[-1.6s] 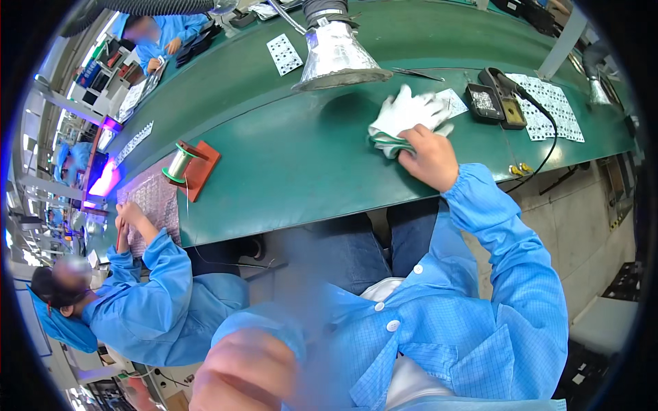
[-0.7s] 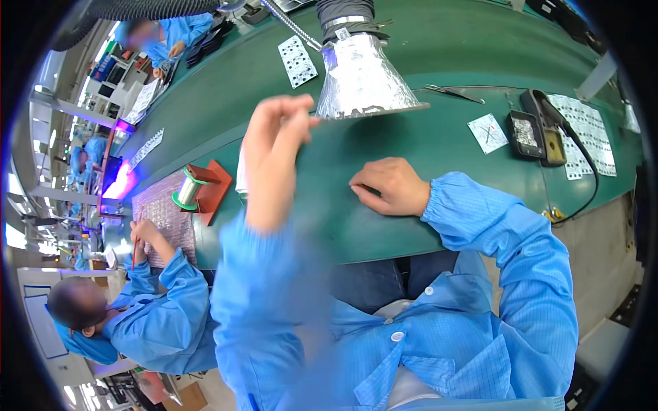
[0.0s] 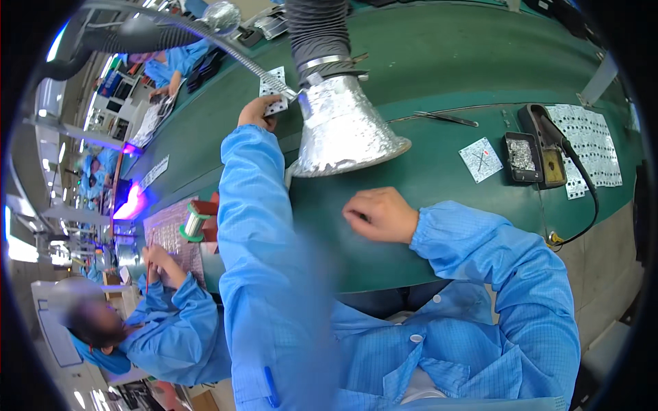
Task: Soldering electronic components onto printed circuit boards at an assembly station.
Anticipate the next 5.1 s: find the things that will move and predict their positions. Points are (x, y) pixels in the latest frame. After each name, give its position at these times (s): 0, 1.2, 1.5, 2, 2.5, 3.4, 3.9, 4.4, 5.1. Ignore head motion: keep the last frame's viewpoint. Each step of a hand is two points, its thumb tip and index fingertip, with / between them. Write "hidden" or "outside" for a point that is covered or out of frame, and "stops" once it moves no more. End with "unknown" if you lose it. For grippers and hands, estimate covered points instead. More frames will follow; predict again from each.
white circuit board: (276, 104) (398, 203) (398, 203) (396, 205) (398, 205) (396, 213) (359, 218) (212, 165) (212, 165)
white circuit board: (273, 90) (346, 216) (347, 215) (345, 215) (343, 216) (347, 218) (292, 291) (264, 283) (373, 215)
white circuit board: (272, 76) (301, 225) (303, 224) (299, 224) (293, 226) (303, 222) (250, 289) (229, 305) (320, 225)
left hand: (273, 96)/(273, 102) (337, 221)/(347, 202) (340, 220)/(344, 204) (342, 217)/(343, 203) (344, 219)/(345, 208) (339, 222)/(346, 209) (289, 290)/(288, 270) (270, 283)/(269, 275) (332, 220)/(334, 204)
right hand: (352, 217)/(353, 214) (394, 207)/(384, 193) (392, 207)/(381, 195) (389, 208)/(381, 193) (390, 209)/(385, 193) (395, 211)/(401, 202) (350, 225)/(353, 217) (240, 198)/(249, 205) (377, 217)/(369, 207)

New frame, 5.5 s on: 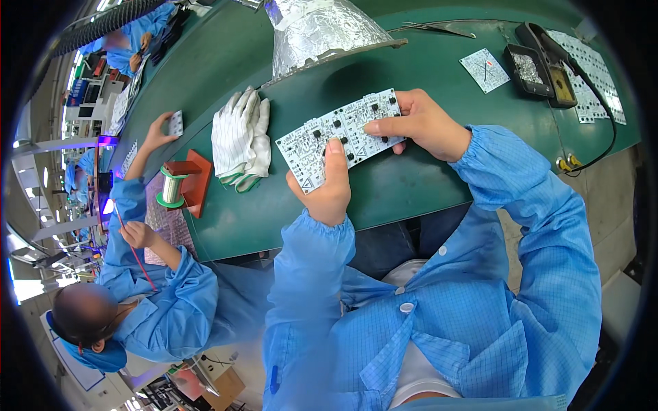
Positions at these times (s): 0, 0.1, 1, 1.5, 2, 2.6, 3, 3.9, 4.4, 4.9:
white circuit board: (370, 123) (371, 123) (376, 115) (374, 114) (377, 104) (382, 99) (396, 83) (376, 109) (335, 129) (248, 56)
white circuit board: (308, 154) (308, 155) (305, 136) (294, 140) (299, 140) (321, 144) (344, 147) (212, 79) stops
left hand: (333, 144)/(328, 133) (333, 139)/(330, 134) (310, 130)/(319, 124) (300, 139)/(315, 138) (307, 141)/(324, 134) (334, 144)/(339, 133) (353, 144)/(353, 138) (186, 79)/(184, 86) (313, 147)/(309, 131) (216, 56)/(216, 63)
right hand: (372, 128)/(364, 123) (371, 132)/(366, 126) (374, 123)/(371, 113) (377, 124)/(375, 110) (379, 118)/(380, 105) (390, 116)/(391, 99) (390, 89)/(394, 80) (372, 116)/(369, 109) (360, 128)/(353, 130) (362, 128)/(358, 129)

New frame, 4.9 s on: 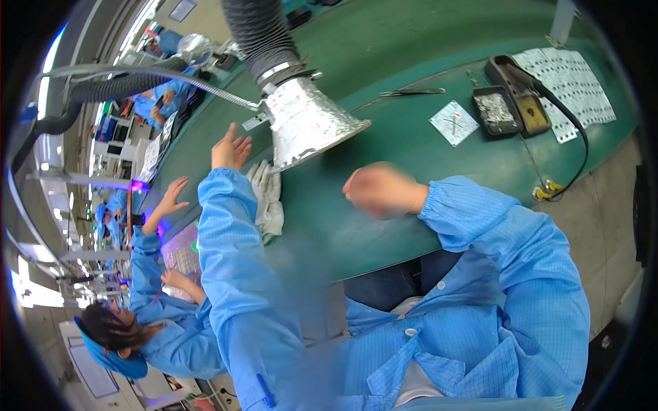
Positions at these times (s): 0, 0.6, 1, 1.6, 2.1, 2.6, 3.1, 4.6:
white circuit board: hidden (607, 108) (607, 108) (607, 108) (607, 108) (601, 105) (621, 113) (350, 195)
white circuit board: hidden (598, 87) (598, 87) (598, 87) (598, 87) (591, 83) (612, 92) (306, 207)
white circuit board: hidden (586, 66) (586, 66) (586, 66) (586, 66) (579, 62) (602, 73) (267, 220)
left hand: (235, 130)/(236, 134) (314, 248)/(314, 247) (330, 252)/(330, 252) (329, 252)/(329, 254) (328, 252)/(328, 253) (322, 250)/(325, 254) (330, 249)/(327, 251) (312, 208)/(313, 195)
right hand: (350, 195)/(349, 194) (508, 162)/(506, 148) (559, 119)/(571, 119) (555, 111)/(567, 115) (584, 99)/(588, 100) (604, 106)/(614, 114) (621, 115)/(622, 115) (356, 194)/(353, 196)

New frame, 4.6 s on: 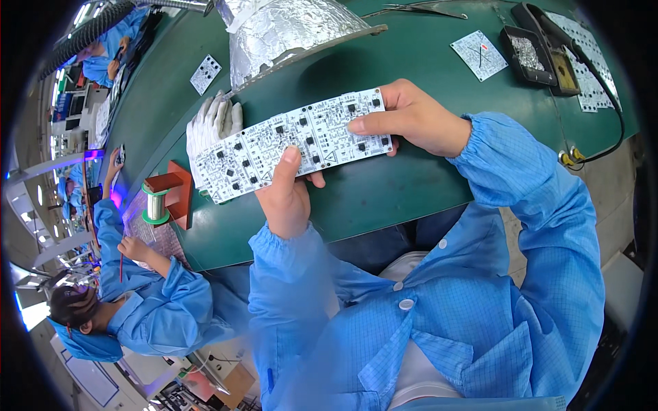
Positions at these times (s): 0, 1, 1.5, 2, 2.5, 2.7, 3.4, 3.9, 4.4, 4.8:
white circuit board: (351, 126) (348, 112) (348, 107) (348, 112) (362, 115) (379, 69) outside outside hidden hidden
white circuit board: (281, 147) (282, 140) (285, 142) (282, 143) (294, 148) (313, 157) (309, 137) (298, 130) (336, 119) (353, 127)
white circuit board: (223, 171) (233, 161) (233, 163) (232, 164) (241, 155) (252, 149) (251, 148) (240, 163) (269, 150) (281, 154)
left hand: (290, 148)/(289, 129) (276, 144)/(284, 129) (282, 143)/(292, 132) (278, 149)/(291, 135) (296, 154)/(309, 139) (311, 161)/(322, 148) (304, 140)/(314, 134) (295, 140)/(308, 132) (270, 151)/(291, 131) (299, 148)/(305, 139)
right hand: (355, 126)/(348, 130) (353, 109)/(339, 104) (354, 112)/(344, 107) (360, 124)/(371, 118) (373, 119)/(378, 104) (380, 83)/(384, 72) outside (398, 57)/(396, 67) (361, 123)/(367, 123) (352, 138)/(344, 130)

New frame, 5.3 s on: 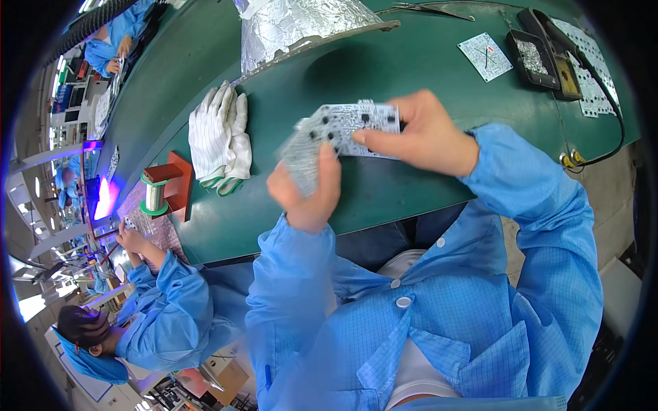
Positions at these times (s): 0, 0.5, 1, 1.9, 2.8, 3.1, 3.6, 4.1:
white circuit board: (364, 129) (359, 117) (356, 131) (363, 113) (365, 115) (371, 122) (369, 107) (365, 119)
white circuit board: (306, 152) (282, 138) (284, 142) (294, 141) stops
left hand: (317, 150)/(312, 138) (281, 137)/(293, 129) (294, 140)/(304, 134) (299, 141)/(312, 139) (299, 145)/(312, 138) (304, 145)/(316, 136) (300, 142)/(318, 140) (295, 142)/(314, 136)
right hand: (362, 143)/(355, 131) (360, 125)/(346, 118) (365, 142)/(358, 131) (365, 125)/(361, 113) (371, 132)/(363, 111) (376, 137)/(372, 120) (371, 117)/(361, 103) (369, 131)/(372, 121)

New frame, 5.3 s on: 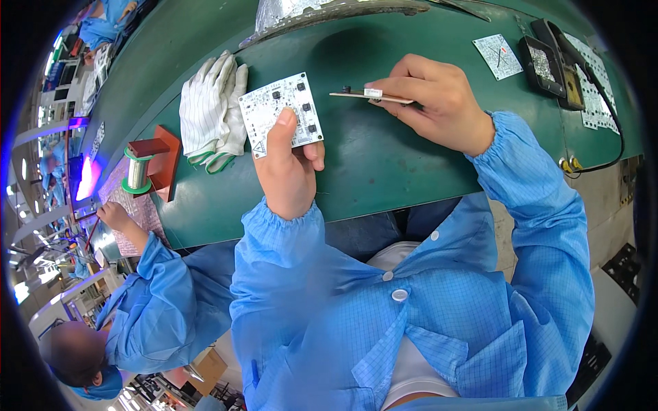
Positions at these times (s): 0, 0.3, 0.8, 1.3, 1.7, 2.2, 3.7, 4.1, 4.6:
white circuit board: (371, 96) (368, 100) (382, 85) (381, 102) (400, 48) (395, 63) (275, 171) (260, 225) (407, 29)
white circuit board: (281, 114) (292, 121) (293, 116) (295, 118) (310, 121) (317, 123) (191, 373) (196, 361) (210, 329)
left hand: (288, 115)/(305, 111) (302, 119)/(314, 113) (308, 109)/(319, 114) (310, 115)/(321, 115) (319, 127)/(334, 123) (325, 123)/(334, 121) (190, 372)/(208, 358) (197, 364)/(212, 350) (205, 332)/(208, 321)
right hand: (387, 102)/(379, 88) (392, 102)/(374, 89) (391, 101)/(388, 93) (391, 115)/(383, 103) (403, 61)/(399, 51) (396, 74)/(389, 60) (313, 187)/(317, 182) (301, 230)/(298, 223) (410, 43)/(406, 36)

